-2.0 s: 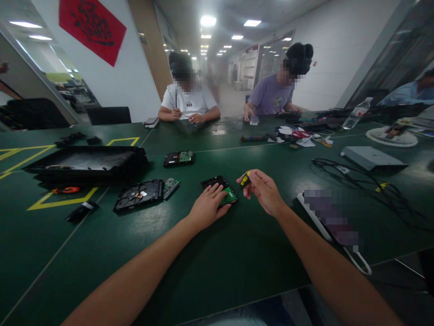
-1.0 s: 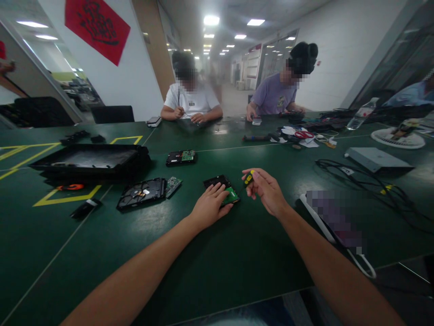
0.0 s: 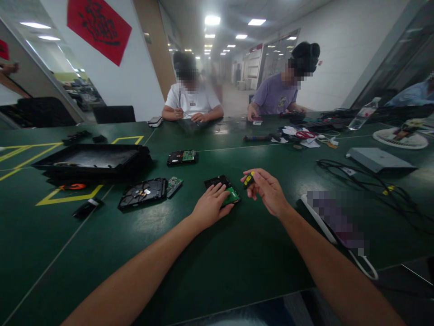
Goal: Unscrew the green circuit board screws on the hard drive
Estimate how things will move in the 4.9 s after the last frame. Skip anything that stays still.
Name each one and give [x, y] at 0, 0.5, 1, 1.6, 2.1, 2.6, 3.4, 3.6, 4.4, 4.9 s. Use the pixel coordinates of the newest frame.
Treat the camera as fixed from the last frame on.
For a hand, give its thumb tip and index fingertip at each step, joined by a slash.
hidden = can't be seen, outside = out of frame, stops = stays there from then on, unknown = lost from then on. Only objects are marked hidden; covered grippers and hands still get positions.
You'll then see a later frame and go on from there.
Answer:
right hand: [254, 173]/[245, 174] [254, 174]/[246, 173] [255, 173]/[246, 173] [254, 174]/[246, 173] [254, 173]/[245, 173] [254, 174]/[246, 171] [254, 174]/[247, 171] [252, 175]/[249, 169] [247, 182]/[253, 164] [245, 183]/[254, 165]

